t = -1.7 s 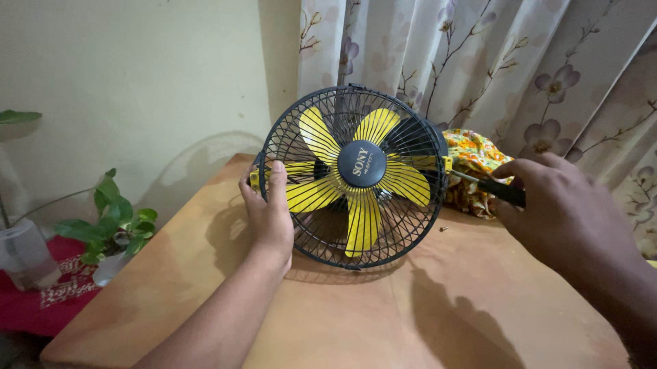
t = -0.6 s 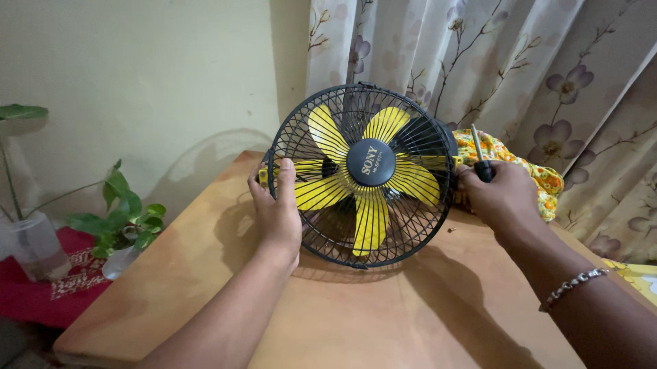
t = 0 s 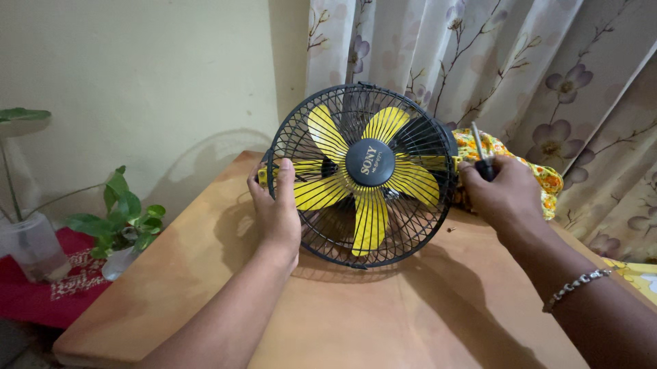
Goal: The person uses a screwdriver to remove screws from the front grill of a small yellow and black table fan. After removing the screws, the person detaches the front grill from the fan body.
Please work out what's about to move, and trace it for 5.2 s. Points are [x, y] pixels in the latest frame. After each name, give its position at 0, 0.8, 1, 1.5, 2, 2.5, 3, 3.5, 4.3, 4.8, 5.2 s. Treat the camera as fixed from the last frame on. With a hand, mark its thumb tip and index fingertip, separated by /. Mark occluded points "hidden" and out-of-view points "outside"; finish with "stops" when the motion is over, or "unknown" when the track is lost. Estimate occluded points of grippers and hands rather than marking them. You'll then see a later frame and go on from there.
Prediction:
yellow and black table fan: [362, 175] [363, 175] [363, 174] [362, 173] [364, 173] [360, 174] [367, 176] [374, 177] [386, 173] [388, 177] [391, 176]
black-handled screwdriver: [483, 167] [501, 173] [503, 195] [489, 226] [517, 225] [502, 194] [480, 214] [479, 202] [406, 211] [379, 202] [364, 200]
small yellow plastic clip: [457, 163] [464, 172] [466, 196] [468, 234] stops
small yellow plastic clip: [263, 177] [263, 177] [263, 177] [263, 177] [263, 177] [263, 177] [265, 171] [283, 173] [298, 178] stops
left hand: [285, 163]/[273, 160] [284, 163]/[273, 161] [285, 161]/[272, 160] [283, 158]/[269, 158] [286, 161]/[271, 161] [282, 165]/[269, 164] [277, 166]/[258, 172] [326, 173]/[279, 147] [329, 191]/[291, 153] [336, 188]/[293, 147] [336, 191]/[295, 149]
right hand: [463, 168]/[476, 183] [472, 181]/[480, 183] [475, 202]/[484, 211] [480, 247]/[486, 235] [495, 236]/[499, 231] [483, 185]/[483, 191] [457, 192]/[463, 211] [465, 184]/[463, 200] [415, 244]/[417, 205] [377, 215]/[385, 189] [362, 212]/[368, 183]

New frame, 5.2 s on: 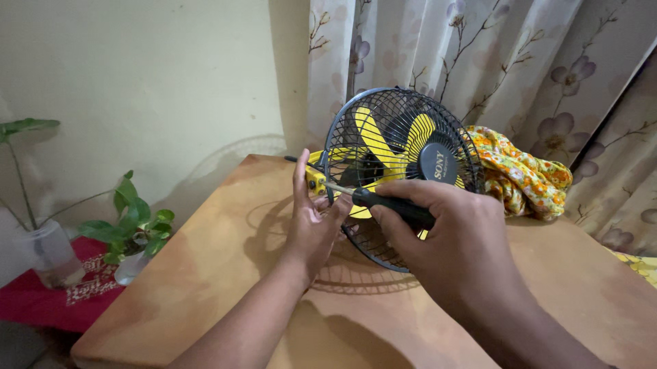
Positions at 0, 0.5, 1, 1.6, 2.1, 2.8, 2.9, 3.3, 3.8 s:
black-handled screwdriver: [381, 203] [362, 202] [352, 211] [373, 202] [351, 202] [380, 214] [381, 214] [368, 202] [363, 204]
left hand: [348, 195]/[304, 154] [347, 198]/[309, 157] [355, 198]/[314, 162] [355, 201]/[317, 163] [356, 205]/[317, 162] [358, 201]/[315, 161] [357, 202]/[315, 162] [355, 206]/[317, 162] [352, 204]/[317, 163]
right hand: [380, 215]/[384, 186] [360, 212]/[377, 200] [374, 215]/[378, 243] [385, 215]/[369, 185] [368, 233]/[381, 198] [386, 228]/[402, 222] [387, 230]/[402, 224] [377, 203]/[391, 217] [366, 222]/[386, 211]

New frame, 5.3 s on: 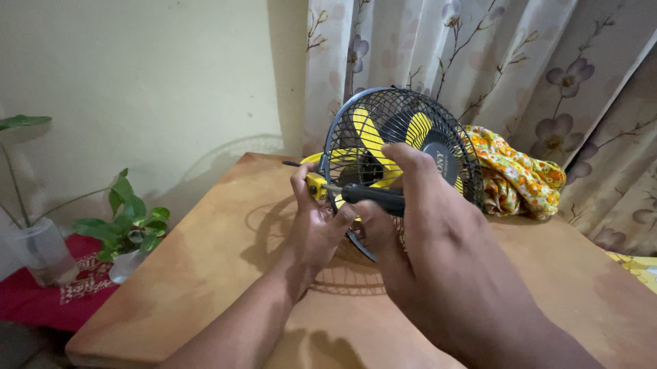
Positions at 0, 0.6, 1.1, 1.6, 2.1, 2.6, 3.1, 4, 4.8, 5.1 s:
black-handled screwdriver: [370, 197] [360, 198] [364, 194] [359, 192] [368, 190] [350, 192] [364, 189] [371, 192] [370, 195] [368, 197]
right hand: [368, 205]/[393, 157] [382, 217]/[383, 199] [379, 200]/[397, 197] [378, 220]/[376, 195] [390, 188]/[417, 196] [376, 219]/[367, 188] [379, 199]/[396, 188] [379, 200]/[402, 172] [379, 211]/[399, 173] [381, 209]/[409, 210]

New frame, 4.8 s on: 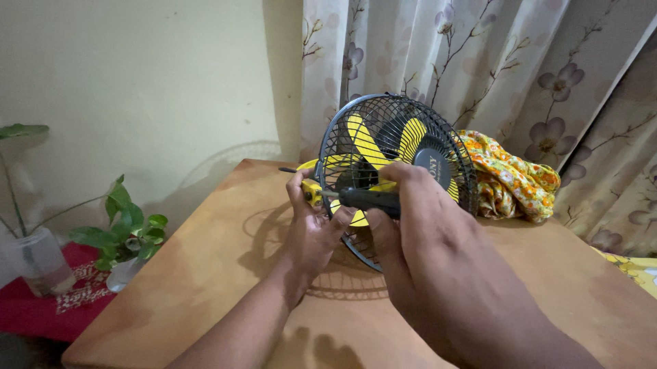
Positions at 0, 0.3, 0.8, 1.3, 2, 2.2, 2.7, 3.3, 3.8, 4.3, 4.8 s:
right hand: [375, 216]/[394, 178] [377, 214]/[405, 214] [378, 215]/[405, 215] [379, 216]/[409, 218] [374, 228]/[390, 211] [380, 234]/[381, 212] [358, 231]/[385, 182] [370, 234]/[376, 196] [368, 235]/[379, 198] [369, 229]/[370, 209] [355, 227]/[387, 178]

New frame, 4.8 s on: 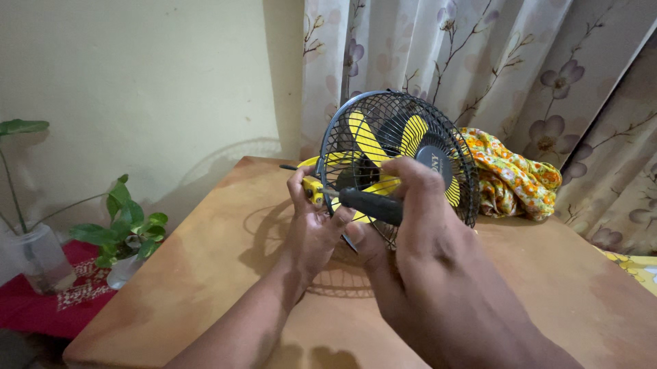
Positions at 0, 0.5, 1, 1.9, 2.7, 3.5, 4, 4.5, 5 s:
black-handled screwdriver: [364, 203] [359, 205] [361, 204] [361, 206] [362, 206] [400, 220] [424, 230] [421, 234] [424, 239]
small yellow plastic clip: [313, 190] [313, 190] [313, 189] [312, 190] [313, 190] [318, 192] [320, 200] stops
left hand: [353, 204]/[313, 166] [352, 206]/[314, 166] [352, 205]/[314, 167] [351, 204]/[313, 165] [352, 202]/[314, 166] [364, 207]/[314, 166] [361, 207]/[319, 185] stops
right hand: [356, 224]/[389, 175] [380, 230]/[376, 199] [380, 220]/[387, 203] [379, 215]/[390, 209] [371, 219]/[386, 184] [412, 245]/[419, 206] [424, 245]/[446, 209] [445, 235]/[462, 210] [432, 251]/[466, 218]

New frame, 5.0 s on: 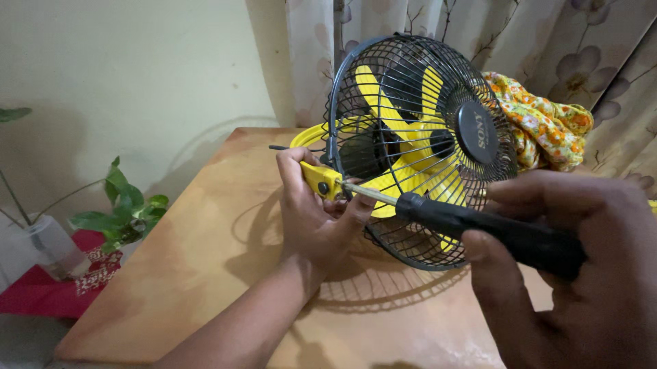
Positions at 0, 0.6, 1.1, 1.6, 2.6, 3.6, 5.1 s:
black-handled screwdriver: [464, 223] [457, 233] [459, 235] [456, 235] [465, 215] [444, 229] [462, 223]
small yellow plastic clip: [323, 181] [324, 182] [324, 182] [322, 181] [323, 181] [319, 195] hidden
left hand: [373, 190]/[319, 162] [373, 189]/[320, 162] [373, 189]/[319, 163] [373, 191]/[318, 161] [375, 190]/[319, 163] [367, 202]/[316, 158] [334, 213]/[329, 192]
right hand: [476, 239]/[523, 193] [494, 245]/[498, 210] [461, 257]/[490, 204] [487, 248]/[495, 217] [490, 232]/[511, 194] [463, 252]/[478, 209] [491, 240]/[501, 210]

